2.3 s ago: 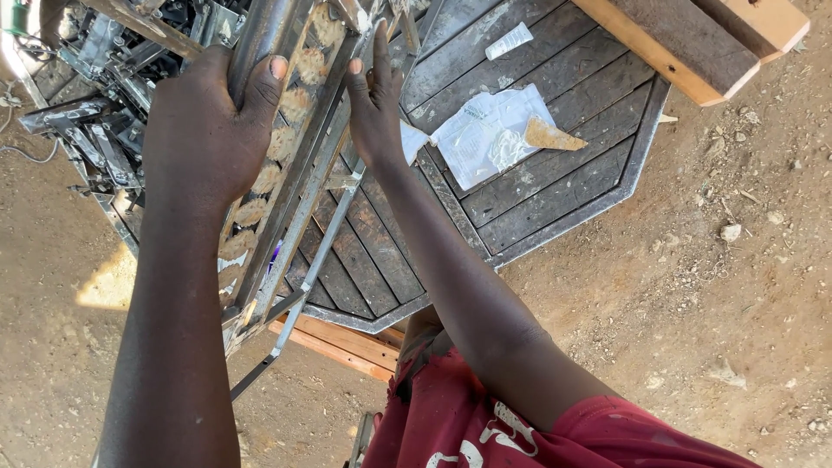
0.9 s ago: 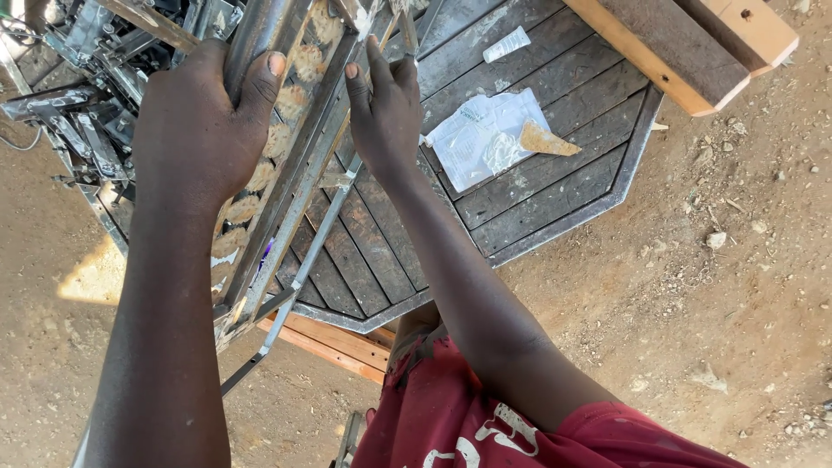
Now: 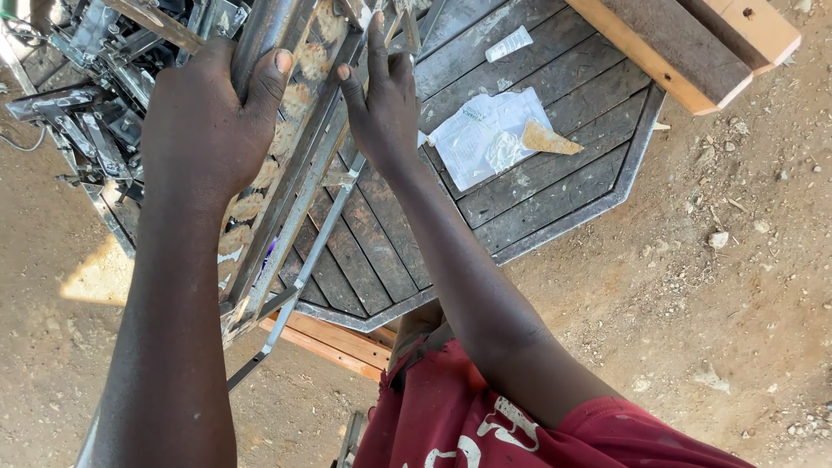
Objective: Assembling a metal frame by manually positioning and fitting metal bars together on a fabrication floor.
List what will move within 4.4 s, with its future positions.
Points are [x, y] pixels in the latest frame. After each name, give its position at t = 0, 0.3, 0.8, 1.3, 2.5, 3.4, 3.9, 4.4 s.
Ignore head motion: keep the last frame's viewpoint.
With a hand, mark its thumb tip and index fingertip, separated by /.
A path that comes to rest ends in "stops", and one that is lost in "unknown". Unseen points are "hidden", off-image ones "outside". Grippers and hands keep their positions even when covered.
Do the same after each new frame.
welded metal frame: [299, 137] [301, 127] [302, 127] [300, 126] [283, 126] [289, 134] [292, 137] [297, 139]
left hand: [286, 60]/[253, 82] [287, 57]/[252, 89] [287, 64]/[254, 92] [282, 61]/[242, 103] [280, 51]/[262, 86] [280, 55]/[259, 89] [285, 59]/[264, 87] [285, 59]/[273, 98]
right hand: [343, 72]/[382, 21] [409, 132]/[429, 91] [479, 182]/[502, 141] [485, 184]/[492, 165] [287, 52]/outside [312, 49]/outside [317, 52]/outside [312, 40]/outside

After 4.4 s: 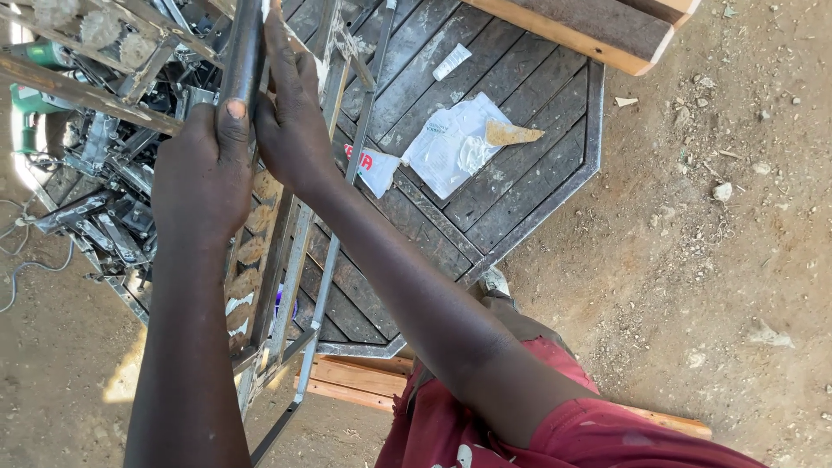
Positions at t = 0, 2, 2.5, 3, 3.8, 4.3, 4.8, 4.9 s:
welded metal frame: [263, 169] [269, 198] [259, 87] [258, 134] [205, 251] [217, 256] stops
left hand: [234, 102]/[238, 142] [257, 172]/[221, 169] outside [192, 69]/[171, 64] [135, 235]/[150, 218] [144, 237]/[151, 228] stops
right hand: [259, 88]/[283, 15] [529, 221]/[532, 202] [557, 204]/[564, 186] [536, 242]/[539, 220] [306, 286]/[340, 240] [271, 288]/[302, 239] [285, 284]/[307, 239] [283, 279]/[304, 234]

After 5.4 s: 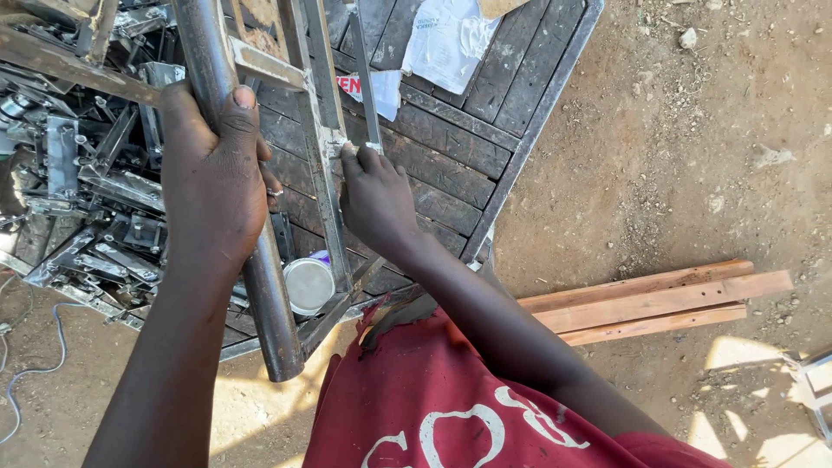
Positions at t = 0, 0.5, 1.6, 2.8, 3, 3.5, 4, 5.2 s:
welded metal frame: [307, 104] [311, 101] [327, 98] [319, 98] [321, 100] [320, 106] [316, 97] [290, 25]
left hand: [236, 90]/[233, 101] [232, 89]/[226, 103] [248, 89]/[242, 94] [230, 92]/[227, 94] [233, 93]/[226, 92] [236, 90]/[229, 83] [234, 86]/[224, 85] [242, 89]/[229, 102]
right hand: [346, 180]/[345, 144] [336, 188]/[350, 133] [353, 196]/[329, 141] [348, 204]/[324, 148] [355, 193]/[344, 159] [368, 213]/[358, 196] [397, 254]/[386, 219] [464, 78]/[479, 38]

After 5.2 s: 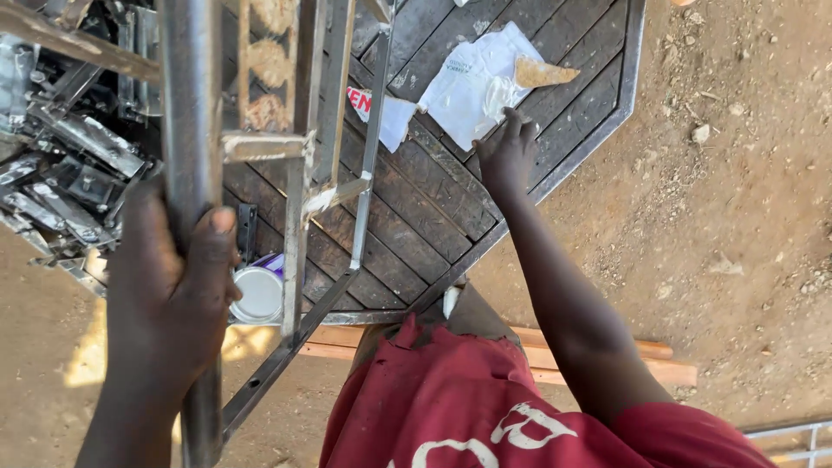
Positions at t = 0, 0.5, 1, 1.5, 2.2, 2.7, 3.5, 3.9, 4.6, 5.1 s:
welded metal frame: [296, 137] [296, 242] [292, 292] [290, 294] [304, 290] [302, 289] [307, 281] [302, 271] [312, 276] [307, 266]
left hand: [221, 212]/[205, 201] [226, 222]/[216, 215] [203, 246]/[209, 217] [204, 247]/[217, 226] [220, 240]/[231, 219] [218, 238]/[225, 206] [213, 229]/[226, 238] [195, 224]/[220, 234] [211, 233]/[234, 232] [201, 223]/[232, 214]
right hand: [476, 147]/[503, 115] [363, 340]/[395, 289] [285, 395]/[305, 346] [293, 399]/[303, 360] [271, 398]/[307, 332] [288, 403]/[315, 341] [264, 400]/[301, 350] [280, 400]/[312, 343] [283, 400]/[320, 339] [277, 414]/[300, 356]

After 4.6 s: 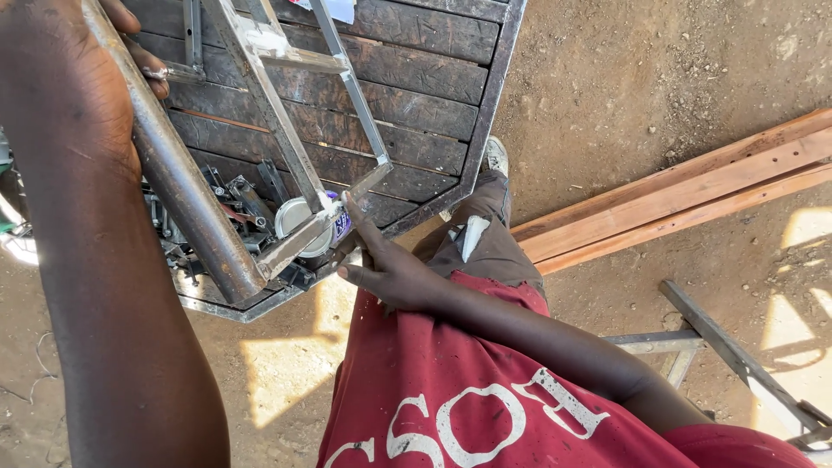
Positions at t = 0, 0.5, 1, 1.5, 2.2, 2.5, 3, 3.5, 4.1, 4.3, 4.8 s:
welded metal frame: [255, 72] [253, 76] [249, 77] [248, 83] [250, 86] [252, 89] [252, 92] [255, 87] outside outside outside
left hand: outside/[128, 33] [61, 3]/[129, 31] [59, 9]/[127, 34] [51, 21]/[118, 40] [54, 19]/[129, 39] [50, 21]/[136, 77] [61, 29]/[138, 79] [63, 33]/[133, 59] outside/[95, 14] [80, 67]/[134, 109] [69, 14]/[141, 75]
right hand: [340, 271]/[348, 199] [340, 286]/[330, 215] [334, 257]/[331, 193] [336, 281]/[321, 222] [340, 262]/[334, 196] [327, 279]/[321, 207] [337, 262]/[330, 200] [325, 279]/[313, 203] [450, 50]/outside outside outside

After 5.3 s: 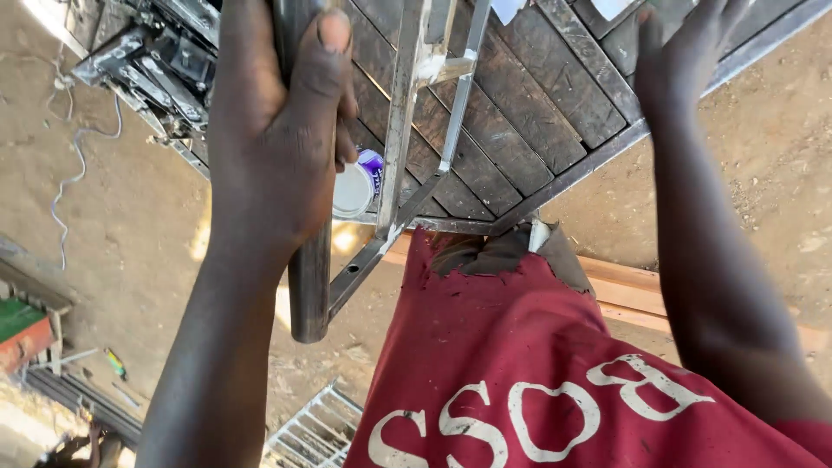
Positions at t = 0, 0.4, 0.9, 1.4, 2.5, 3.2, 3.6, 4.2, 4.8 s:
welded metal frame: [403, 85] [404, 154] [425, 193] [431, 178] [422, 190] [421, 198] [411, 187] [407, 181] [412, 180]
left hand: [336, 27]/outside [327, 64]/[344, 86] [372, 134]/[391, 134] [359, 94]/[382, 70] [345, 104]/[362, 85] [344, 118]/[360, 107] [315, 104]/[340, 90] [318, 77]/[336, 75] [298, 87]/[333, 75]
right hand: [646, 21]/outside [452, 269]/[491, 217] [347, 371]/[380, 343] [371, 385]/[400, 322] [368, 378]/[393, 299] [332, 441]/[347, 318] [349, 390]/[372, 323] [298, 387]/[346, 321] [336, 401]/[371, 330]

